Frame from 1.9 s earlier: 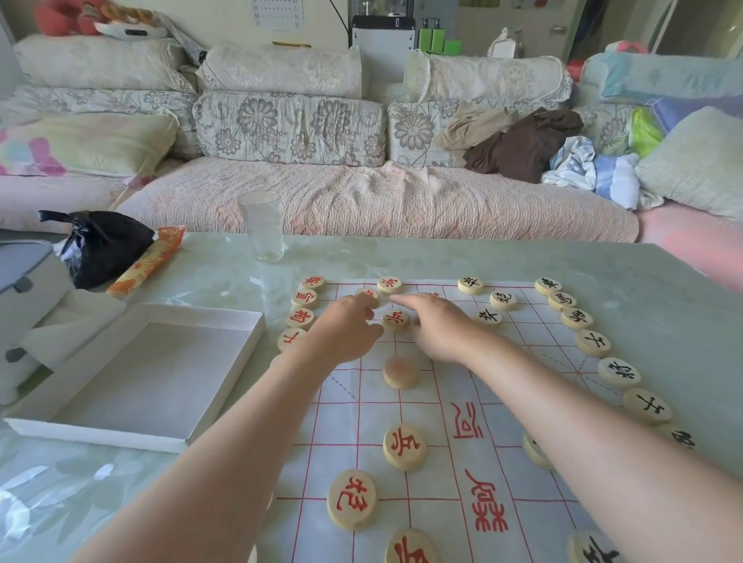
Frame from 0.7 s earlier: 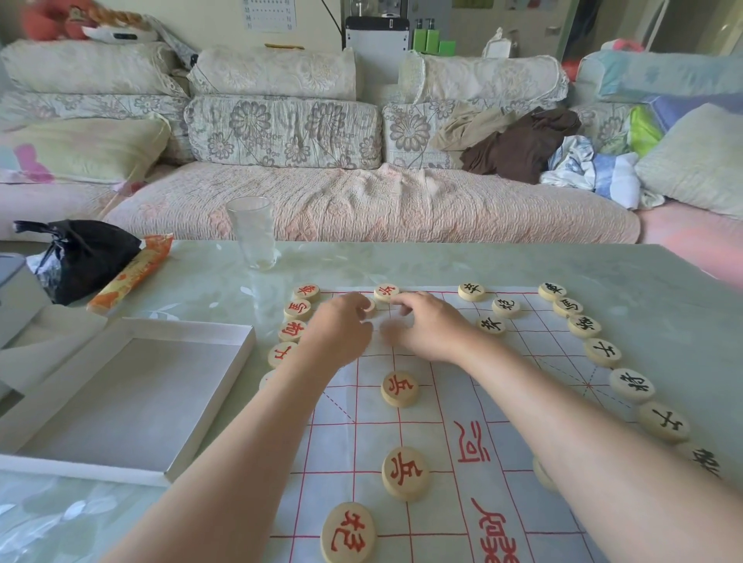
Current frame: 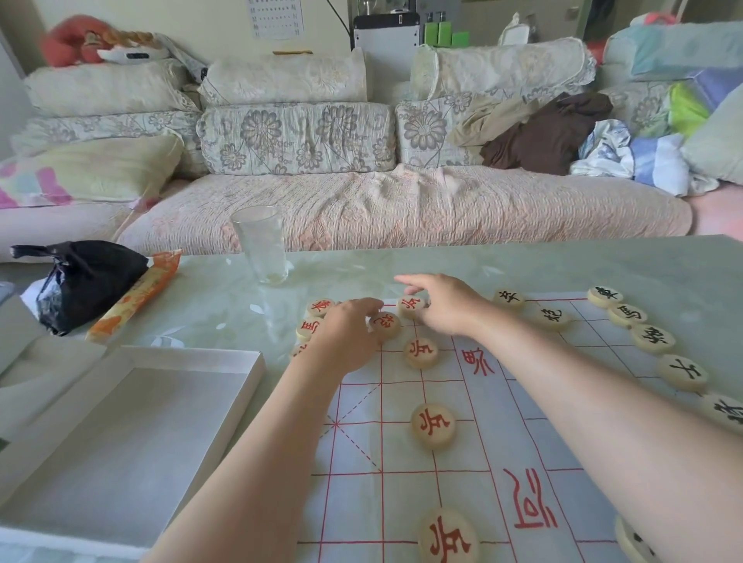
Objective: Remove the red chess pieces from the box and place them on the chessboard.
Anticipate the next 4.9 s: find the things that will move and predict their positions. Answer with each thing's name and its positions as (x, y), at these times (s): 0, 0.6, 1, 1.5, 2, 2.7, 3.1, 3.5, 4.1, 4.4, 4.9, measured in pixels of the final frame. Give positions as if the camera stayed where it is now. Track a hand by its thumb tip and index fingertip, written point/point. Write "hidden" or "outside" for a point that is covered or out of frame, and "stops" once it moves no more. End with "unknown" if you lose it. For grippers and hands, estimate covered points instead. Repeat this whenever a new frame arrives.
left hand: (386, 325)/(378, 299) (390, 325)/(377, 300) (390, 332)/(376, 302) (376, 332)/(366, 307) outside/(242, 518) outside outside outside outside outside outside
right hand: (415, 308)/(396, 274) (403, 307)/(410, 278) (405, 308)/(410, 278) (401, 320)/(395, 306) outside/(243, 548) outside outside outside outside outside outside

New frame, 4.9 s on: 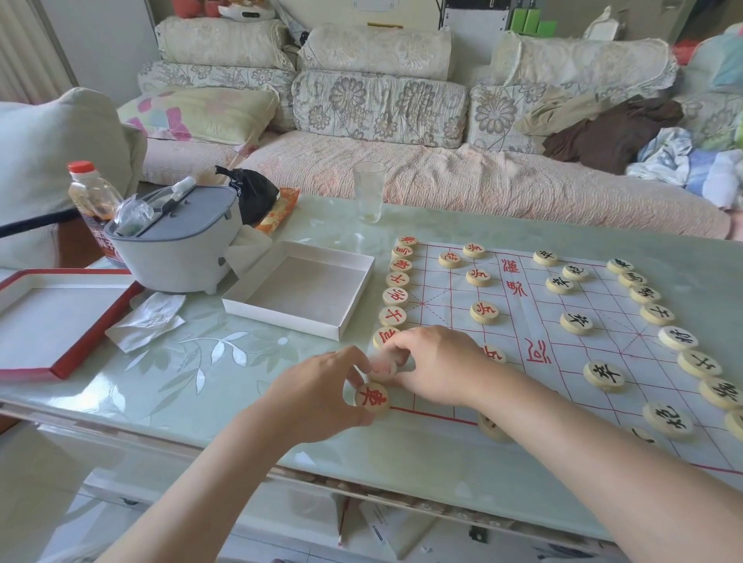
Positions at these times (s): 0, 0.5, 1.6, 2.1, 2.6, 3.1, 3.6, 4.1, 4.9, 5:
left hand: (377, 411)/(373, 366) (378, 413)/(375, 370) (381, 339)/(386, 333) (377, 338)/(387, 327) (383, 309)/(388, 297) (410, 309)/(389, 287) (405, 307)/(391, 282) (404, 305)/(389, 280) (395, 305)/(391, 289) (394, 302)/(392, 286)
right hand: (374, 373)/(382, 354) (383, 374)/(378, 353) (385, 341)/(386, 327) (384, 340)/(384, 331) (414, 306)/(408, 292) (409, 294)/(387, 270) (410, 297)/(381, 270) (404, 295)/(376, 269) (398, 317)/(397, 303) (403, 314)/(397, 301)

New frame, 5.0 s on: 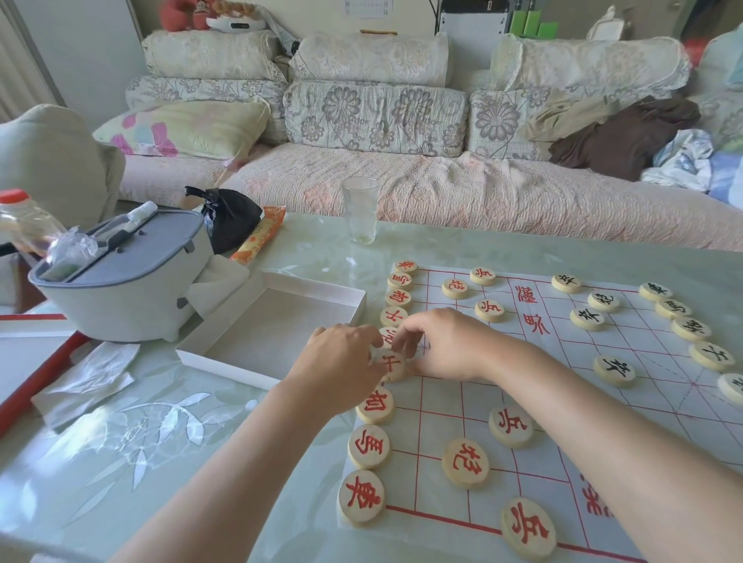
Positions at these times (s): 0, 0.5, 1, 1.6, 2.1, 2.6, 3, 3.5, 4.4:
left hand: (388, 354)/(386, 332) (378, 360)/(386, 333) (401, 356)/(386, 318) (398, 351)/(381, 319) (402, 330)/(382, 306) (393, 326)/(398, 307) (393, 324)/(390, 304) (391, 323)/(389, 302) (385, 297)/(403, 287)
right hand: (400, 367)/(393, 350) (385, 382)/(385, 351) (397, 348)/(372, 312) (399, 346)/(365, 317) (413, 315)/(392, 282) (390, 320)/(375, 305) (392, 321)/(376, 305) (393, 319)/(378, 306) (392, 293)/(398, 284)

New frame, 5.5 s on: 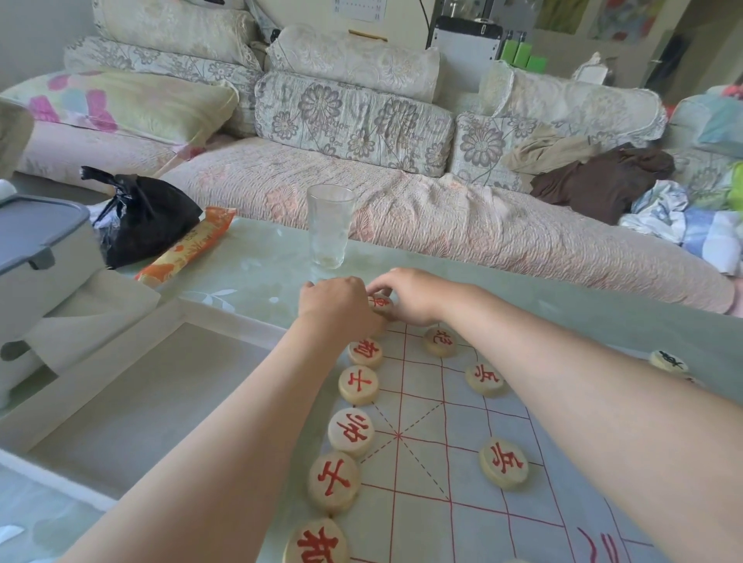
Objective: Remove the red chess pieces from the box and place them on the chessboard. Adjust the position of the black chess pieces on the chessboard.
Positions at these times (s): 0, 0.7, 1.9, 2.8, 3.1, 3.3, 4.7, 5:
left hand: (382, 315)/(359, 294) (337, 305)/(346, 287) (359, 306)/(362, 293) (362, 326)/(360, 314) (364, 323)/(354, 307) (365, 325)/(358, 315) (359, 376)/(353, 351) (419, 332)/(409, 321)
right hand: (374, 307)/(362, 297) (370, 321)/(352, 307) (395, 296)/(387, 286) (378, 325)/(374, 311) (378, 319)/(374, 310) (396, 332)/(391, 322) (374, 390)/(366, 373) (448, 351)/(444, 346)

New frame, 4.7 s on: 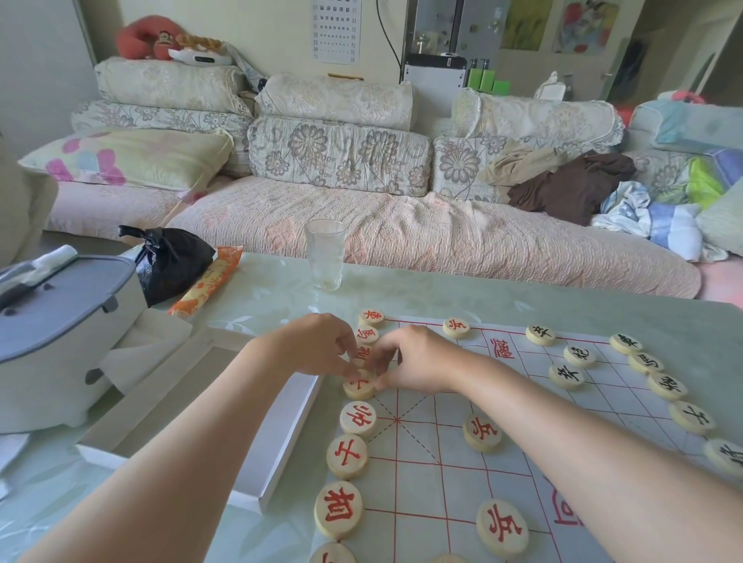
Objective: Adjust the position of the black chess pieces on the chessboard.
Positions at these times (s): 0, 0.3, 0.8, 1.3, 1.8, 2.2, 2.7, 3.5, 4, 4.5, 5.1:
black cannon chess piece: (579, 355) (579, 355) (579, 355) (583, 355) (587, 354) (592, 355) (600, 356) stops
left hand: (361, 375)/(355, 356) (407, 335)/(398, 327) (524, 328)/(524, 314) (532, 334)/(529, 309) (553, 335)/(535, 315) (551, 335)/(532, 319) (561, 351)/(558, 326) (575, 384)/(556, 357) (583, 369)/(561, 343) (610, 327)/(634, 322) (610, 336)/(626, 324)
right hand: (374, 385)/(367, 372) (432, 348)/(428, 345) (578, 326)/(560, 319) (538, 333)/(537, 319) (587, 363)/(570, 341) (586, 359)/(573, 338) (645, 359)/(623, 341) (581, 380)/(569, 361) (614, 366)/(601, 359) (653, 358)/(676, 367) (652, 358)/(655, 357)

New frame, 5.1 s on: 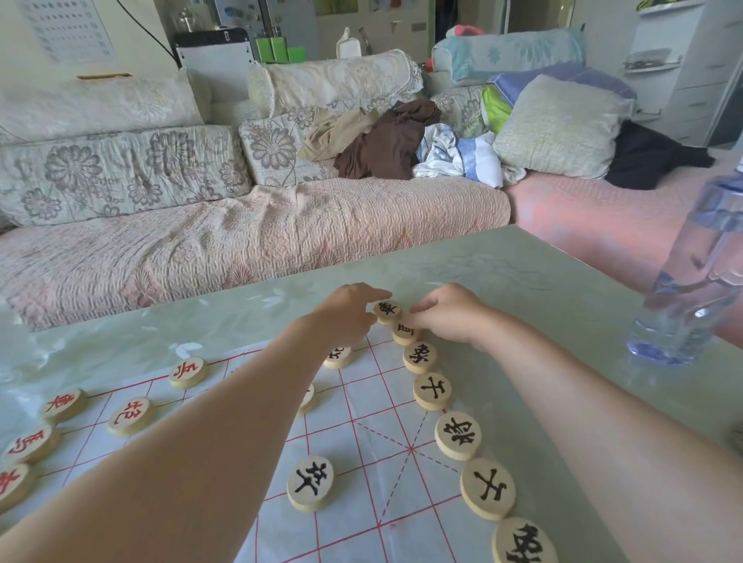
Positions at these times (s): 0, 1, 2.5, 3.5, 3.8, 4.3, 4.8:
left hand: (373, 312)/(389, 292) (398, 314)/(393, 298) (401, 359)/(412, 335) (413, 361)/(410, 344) (418, 386)/(424, 368) (439, 401)/(426, 373) (427, 405)/(427, 372)
right hand: (402, 328)/(416, 320) (411, 322)/(409, 310) (420, 344)/(426, 348) (427, 341)/(415, 338) (441, 370)/(441, 369) (447, 388)/(426, 368) (457, 392)/(452, 372)

